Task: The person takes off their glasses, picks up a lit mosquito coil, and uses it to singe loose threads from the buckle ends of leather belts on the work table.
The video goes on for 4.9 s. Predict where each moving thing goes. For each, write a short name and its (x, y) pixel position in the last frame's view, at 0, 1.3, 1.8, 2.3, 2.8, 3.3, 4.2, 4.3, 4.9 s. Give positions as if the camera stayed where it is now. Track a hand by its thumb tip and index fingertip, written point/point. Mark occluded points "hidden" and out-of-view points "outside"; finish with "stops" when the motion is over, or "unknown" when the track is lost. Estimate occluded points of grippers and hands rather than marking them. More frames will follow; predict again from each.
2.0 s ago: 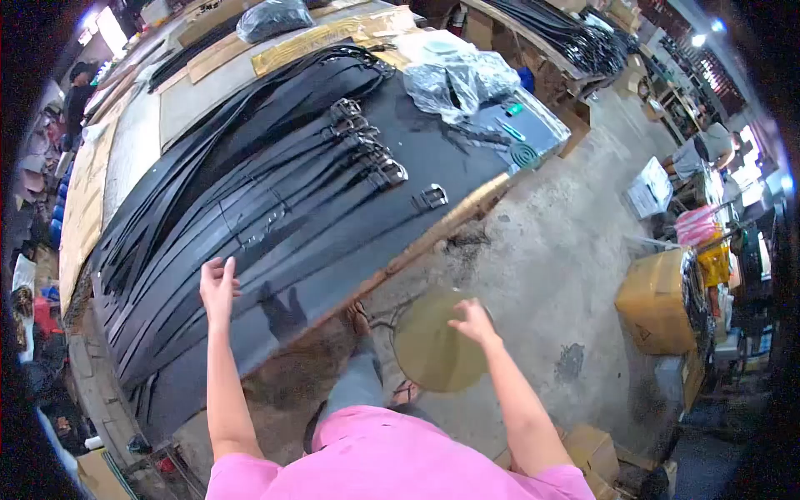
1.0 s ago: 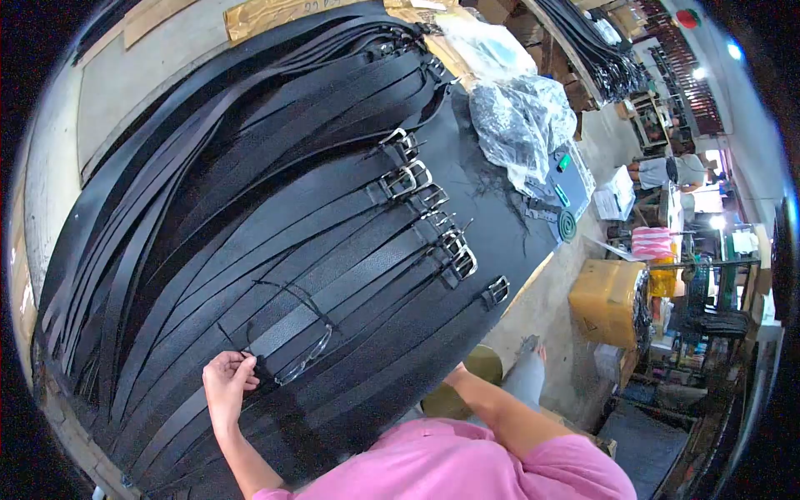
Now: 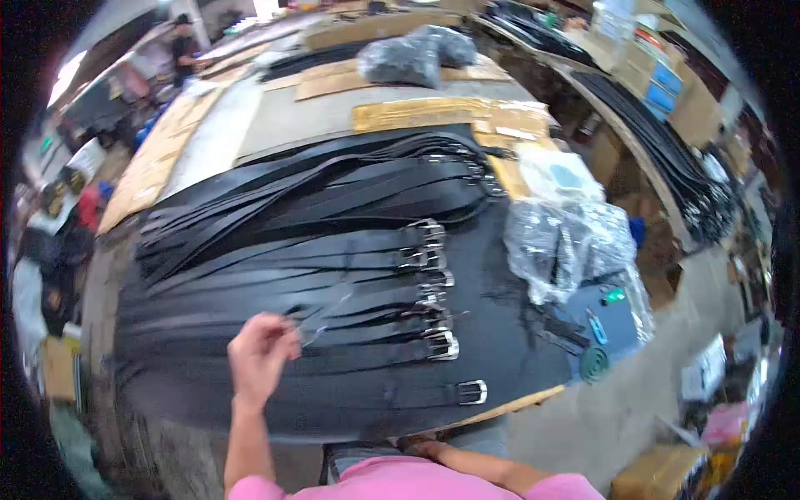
black-framed eyeglasses: (320, 317) outside hidden hidden hidden hidden hidden hidden hidden
green mosquito coil: (594, 364) (594, 364) (594, 364) (594, 364) (597, 360) (622, 361) (609, 370) (625, 363) (512, 388)
black leather belt with buckle: (306, 397) (306, 397) (306, 397) (306, 397) (306, 397) (336, 389) (331, 376) (328, 377) (313, 393)
left hand: (293, 335)/(287, 328) outside unknown
right hand: (398, 449)/(393, 442) outside unknown

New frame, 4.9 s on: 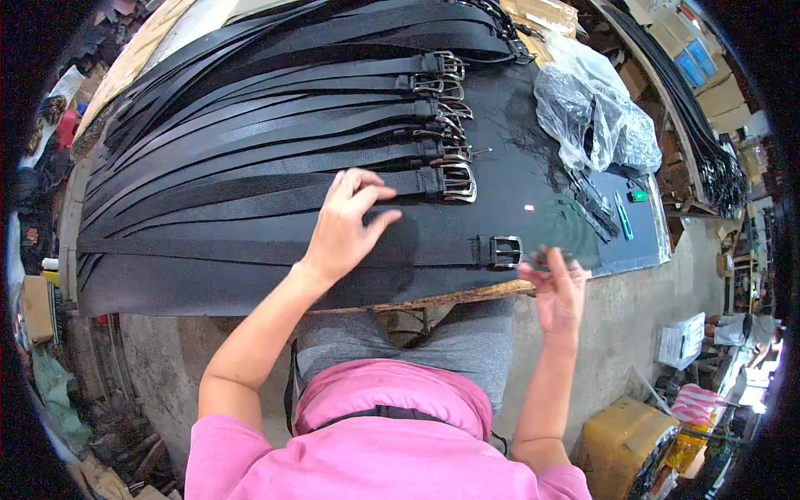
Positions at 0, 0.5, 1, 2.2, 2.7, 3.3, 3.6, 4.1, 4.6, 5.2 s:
green mosquito coil: (561, 237) (483, 205) (468, 201) (489, 203) (484, 202) (437, 185) (436, 185) (500, 191) (498, 203) (503, 203)
left hand: (396, 220)/(389, 197) (415, 199)/(414, 176) (413, 200)/(414, 176) (425, 197)/(412, 162) (422, 179)/(414, 171) (404, 173)/(403, 171) (404, 172)/(401, 172) (423, 198)/(426, 177) (432, 217)/(438, 204) (451, 187)/(433, 181)
right hand: (557, 252)/(549, 250) (480, 220)/(481, 214) (466, 218)/(470, 204) (484, 217)/(485, 206) (480, 215)/(482, 205) (441, 201)/(443, 195) (439, 200)/(444, 194) (493, 204)/(490, 198) (490, 215)/(490, 210) (494, 216)/(492, 212)

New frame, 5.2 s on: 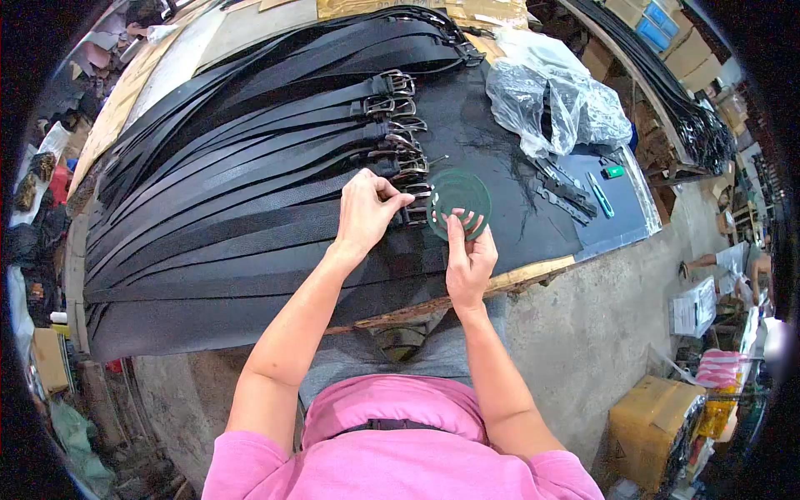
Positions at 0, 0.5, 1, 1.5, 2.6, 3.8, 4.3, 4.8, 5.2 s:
green mosquito coil: (459, 205) (451, 205) (420, 204) (425, 203) (513, 227) (463, 247) (489, 242) stops
black leather belt with buckle: (269, 226) (269, 226) (269, 226) (245, 247) (284, 265) (277, 268) (281, 268) (299, 267) (301, 266)
left hand: (410, 199)/(393, 197) (393, 195)/(386, 198) (387, 197)/(379, 199) (388, 202)/(379, 198) (437, 267)/(434, 242) (419, 238)/(413, 239) (429, 237)/(416, 221) (440, 245)/(430, 234) (441, 247)/(429, 242)
right hand: (453, 219)/(451, 216) (446, 219)/(446, 215) (424, 217)/(426, 216) (429, 216)/(430, 214) (520, 241)/(507, 234) (464, 260)/(463, 254) (488, 254)/(485, 251) stops

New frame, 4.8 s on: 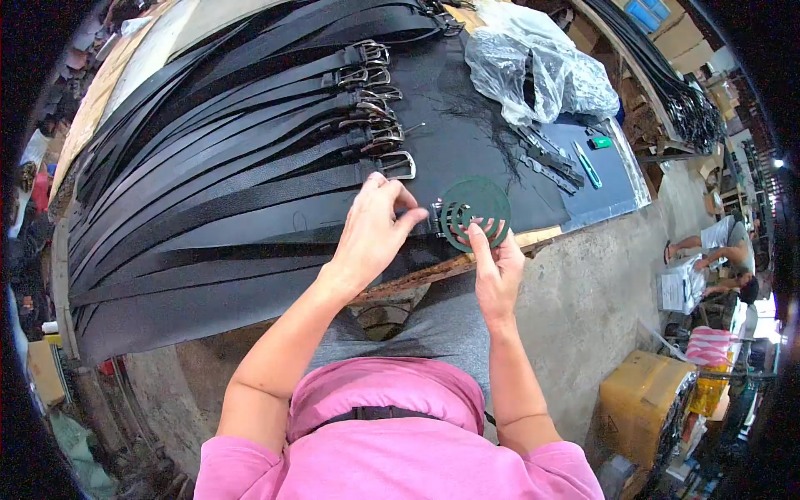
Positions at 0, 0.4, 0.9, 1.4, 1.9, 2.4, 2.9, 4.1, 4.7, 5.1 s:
green mosquito coil: (475, 215) (473, 214) (467, 216) (460, 217) (452, 231) (469, 223) (445, 232) (472, 220) (474, 231) (466, 234)
black leather belt with buckle: (269, 246) (272, 245) (264, 247) (264, 250) (257, 250) (253, 252) (255, 254) (260, 254) (267, 251) (269, 251)
left hand: (417, 216)/(406, 204) (419, 218)/(406, 213) (421, 216)/(408, 215) (420, 214)/(406, 216) (397, 230)/(389, 230) (418, 234)/(412, 217) (396, 231)/(391, 229) (397, 235)/(389, 212) (418, 233)/(416, 226) (416, 234)/(413, 228)
right hand: (475, 227)/(470, 223) (470, 228)/(466, 225) (465, 229)/(462, 224) (459, 231)/(459, 225) (453, 246)/(453, 235) (468, 237)/(465, 231) (447, 247)/(447, 236) (475, 235)/(470, 222) (475, 246)/(473, 231) (466, 253)/(468, 235)

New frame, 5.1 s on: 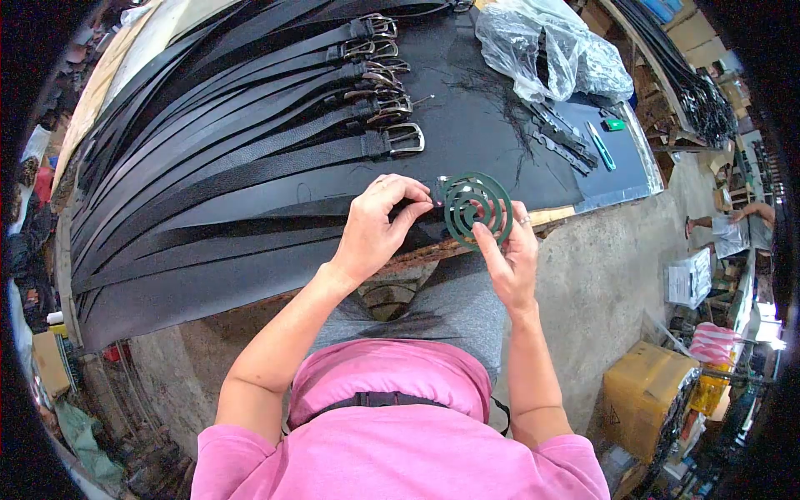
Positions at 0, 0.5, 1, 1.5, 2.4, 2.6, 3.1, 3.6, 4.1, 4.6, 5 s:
green mosquito coil: (478, 209) (490, 204) (495, 201) (496, 202) (475, 202) (477, 201) (481, 200) (459, 212) (451, 214) (464, 211) (535, 197)
black leather belt with buckle: (269, 225) (265, 225) (258, 229) (217, 230) (243, 229) (227, 230) (211, 232) (256, 230) (257, 229) (256, 227) (241, 226)
left hand: (425, 207)/(421, 201) (422, 190)/(403, 175) (401, 210)/(412, 201) (397, 217)/(410, 204) (400, 211)/(408, 201) (400, 212)/(409, 202) (408, 216)/(407, 210) (405, 219)/(404, 209) (406, 215)/(405, 207) (407, 216)/(406, 200) (426, 220)/(429, 177)
right hand: (477, 229)/(479, 210) (492, 219)/(487, 205) (494, 217)/(493, 205) (497, 218)/(494, 207) (475, 220)/(471, 209) (478, 220)/(473, 208) (482, 216)/(475, 209) (457, 228)/(459, 214) (452, 232)/(453, 212) (467, 227)/(466, 209) (532, 213)/(529, 203)

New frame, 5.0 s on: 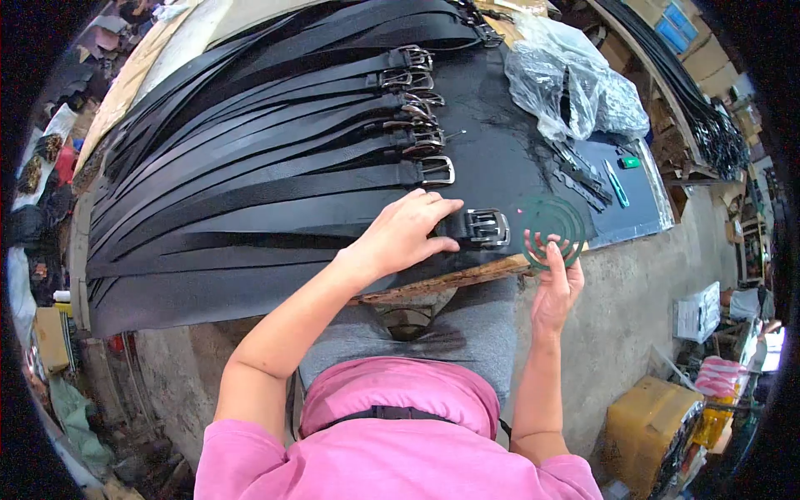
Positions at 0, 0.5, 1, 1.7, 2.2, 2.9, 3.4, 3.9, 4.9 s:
green mosquito coil: (552, 232) (628, 253) (648, 259) (584, 194) (422, 181) (417, 184) (454, 173) (465, 169) (434, 179)
black leather belt with buckle: (275, 237) (316, 192) (287, 239) (269, 240) stops
left hand: (452, 248)/(458, 209) (470, 175)/(474, 180) (480, 226)/(484, 211) (396, 190)/(394, 179) (384, 186)/(382, 178) (383, 184)/(378, 177) (397, 190)/(388, 170) (419, 173)/(409, 169) (403, 173)/(397, 172)
right hand: (550, 247)/(547, 238) (635, 261)/(626, 252) (647, 265)/(636, 258) (581, 223)/(575, 219) (426, 202)/(427, 196) (423, 204)/(424, 198) (455, 192)/(456, 191) (464, 187)/(462, 185) (440, 194)/(442, 189)

